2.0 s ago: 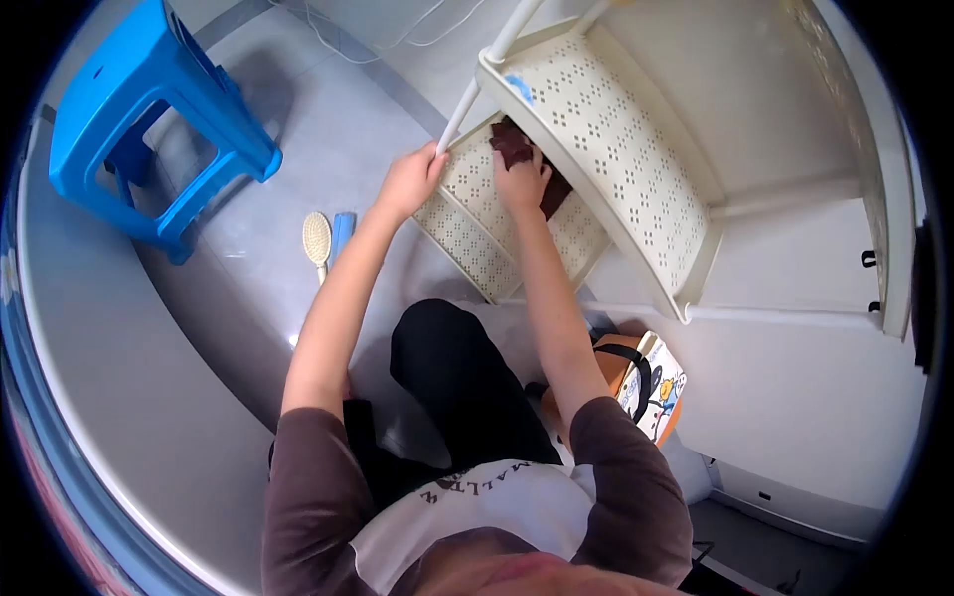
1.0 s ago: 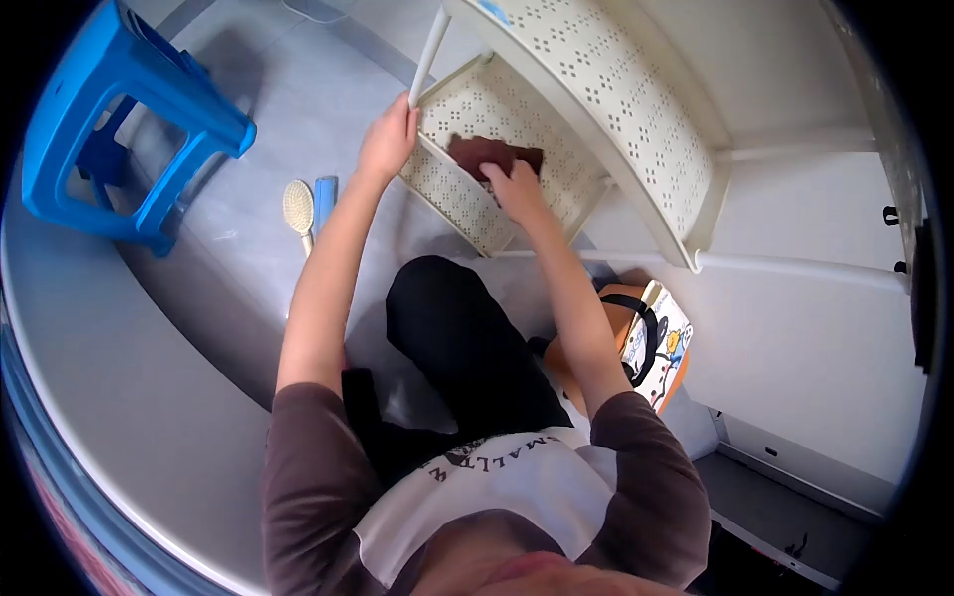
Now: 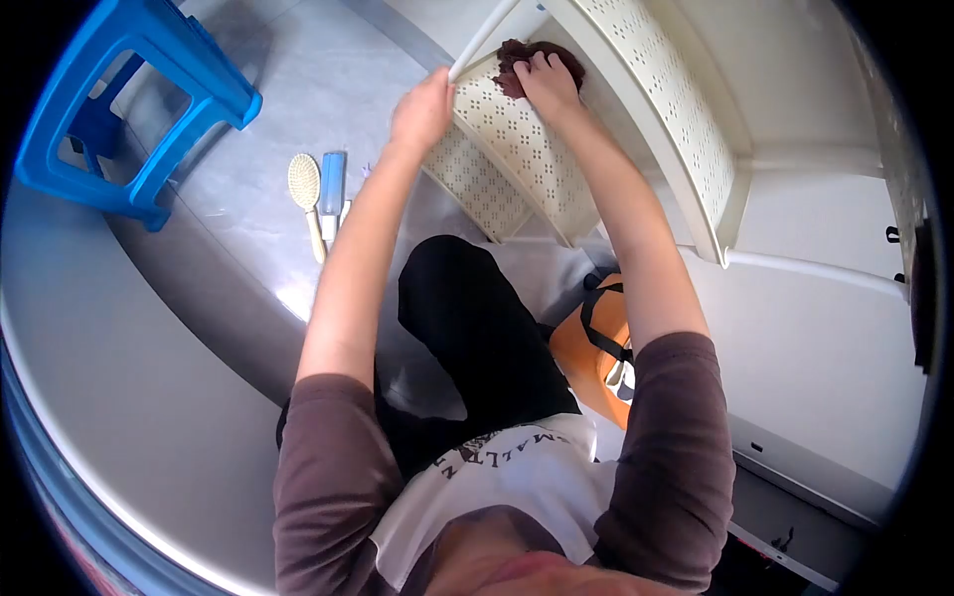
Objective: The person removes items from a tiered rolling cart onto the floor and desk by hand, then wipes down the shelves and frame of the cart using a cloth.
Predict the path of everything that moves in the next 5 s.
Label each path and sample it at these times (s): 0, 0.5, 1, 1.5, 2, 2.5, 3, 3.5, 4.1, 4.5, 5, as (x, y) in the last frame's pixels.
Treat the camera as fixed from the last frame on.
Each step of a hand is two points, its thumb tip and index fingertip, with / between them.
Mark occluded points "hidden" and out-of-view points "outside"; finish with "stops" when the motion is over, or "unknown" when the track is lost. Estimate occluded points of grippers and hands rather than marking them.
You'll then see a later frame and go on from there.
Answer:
dark maroon cloth: (538, 67) (590, 163) (588, 199) (549, 137) (543, 137) (488, 164) (488, 208) (513, 333) (549, 293) (554, 230) (509, 269)
cream tiered rolling cart: (656, 104) (654, 105) (664, 109) (662, 119) (658, 121) (659, 146) (659, 146) (651, 158) (668, 155) stops
left hand: (452, 85)/(445, 83) (454, 87)/(444, 85) (455, 87)/(444, 84) (456, 94)/(447, 90) (453, 96)/(432, 86) (436, 182)/(458, 163) (435, 189)/(426, 170) (555, 231)/(579, 219) (541, 246)/(547, 231) (478, 238)/(496, 227) (509, 231)/(509, 232)
right hand: (527, 77)/(529, 72) (585, 155)/(596, 162) (579, 190)/(586, 194) (570, 112)/(566, 116) (581, 116)/(562, 100) (557, 166)/(520, 122) (543, 208)/(503, 183) (551, 325)/(515, 303) (599, 286)/(565, 257) (621, 240)/(593, 198) (569, 255)/(523, 234)

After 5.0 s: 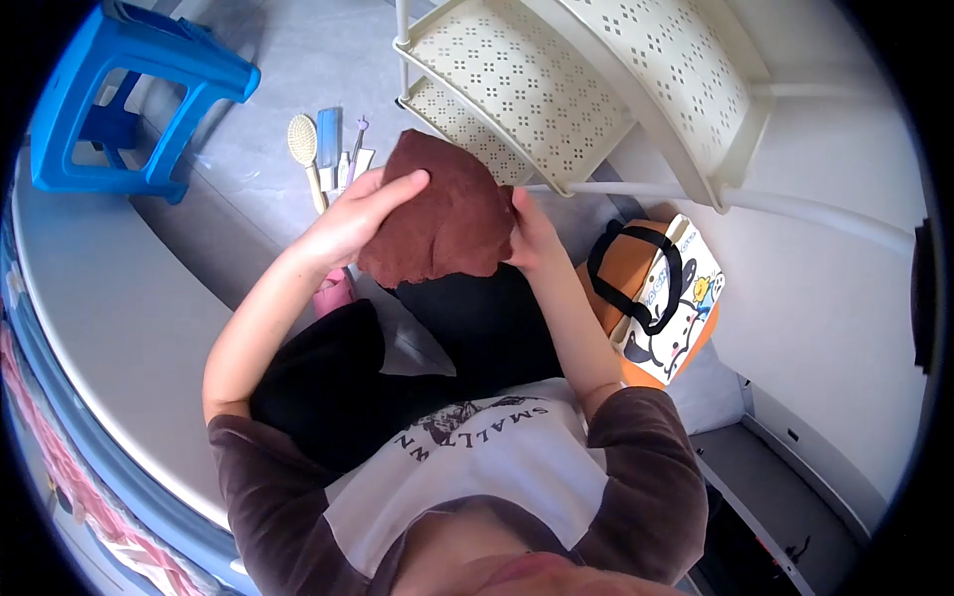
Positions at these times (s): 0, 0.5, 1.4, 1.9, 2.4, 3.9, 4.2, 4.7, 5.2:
dark maroon cloth: (438, 212) (467, 212) (564, 161) (538, 133) (444, 62) (494, 13) (467, 110) (399, 241) (435, 288)
cream tiered rolling cart: (641, 67) (641, 67) (665, 66) (665, 60) (656, 51) (657, 43) (634, 49) stops
left hand: (417, 171)/(438, 172) (466, 147)/(463, 127) (484, 116)/(480, 83) (443, 94)/(437, 51) (403, 44)/(409, 25) (402, 53)/(392, 48) (380, 77)/(453, 99) (362, 240)/(356, 206) (428, 333)/(392, 311)
right hand: (513, 193)/(468, 172) (498, 191)/(489, 159) (560, 160)/(557, 152) (528, 130)/(527, 118) (438, 59)/(439, 54) outside (501, 91)/(483, 74) (455, 248)/(430, 180) (500, 319)/(481, 251)

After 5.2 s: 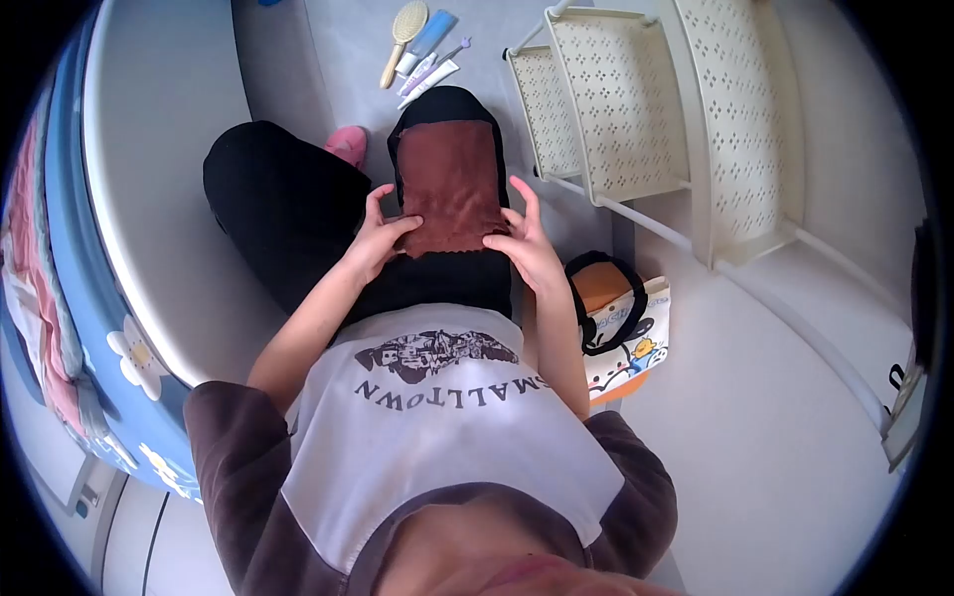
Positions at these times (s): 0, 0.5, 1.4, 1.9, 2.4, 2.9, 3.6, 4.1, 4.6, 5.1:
dark maroon cloth: (450, 188) (452, 171) (452, 165) (469, 133) (516, 121) (557, 106) (547, 93) (539, 85) (536, 80) (530, 69)
left hand: (420, 219)/(399, 187) (418, 214)/(425, 179) (440, 160)/(439, 145) (480, 99)/(486, 85) (515, 24)/(526, 2) (523, 30)/(543, 17) (519, 31)/(539, 21) (517, 34)/(532, 22) (508, 50)/(527, 26) (489, 70)/(514, 43)
right hand: (487, 243)/(506, 184) (499, 192)/(497, 183) (463, 173)/(459, 130) (483, 100)/(474, 96) (520, 104)/(530, 99) (563, 92)/(585, 90) (547, 47)/(566, 42) (545, 47)/(563, 40) (540, 54)/(557, 48) (527, 63)/(543, 52)

